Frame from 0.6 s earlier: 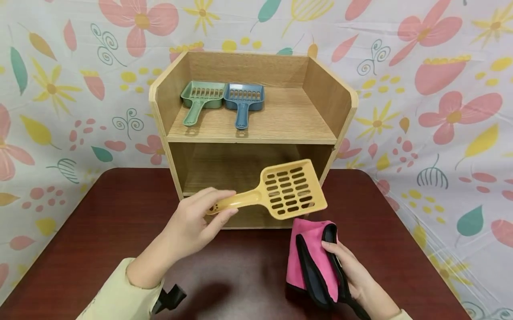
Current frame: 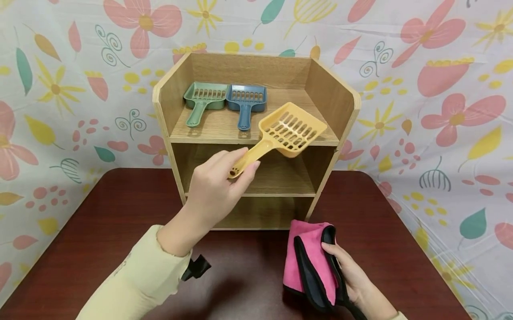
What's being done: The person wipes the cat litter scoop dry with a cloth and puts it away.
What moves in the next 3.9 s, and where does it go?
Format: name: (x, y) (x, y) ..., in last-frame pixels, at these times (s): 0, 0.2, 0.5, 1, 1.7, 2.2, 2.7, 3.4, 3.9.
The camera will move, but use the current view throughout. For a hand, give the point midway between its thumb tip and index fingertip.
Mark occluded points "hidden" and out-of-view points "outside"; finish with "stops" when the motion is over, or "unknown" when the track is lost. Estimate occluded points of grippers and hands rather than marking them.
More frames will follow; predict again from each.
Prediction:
yellow litter scoop: (284, 134) (283, 126) (285, 125) (291, 121) (290, 109) (288, 105) stops
left hand: (261, 158) (272, 150) (293, 155) (305, 153) (305, 135) (302, 130) (290, 149) (259, 195) (225, 222)

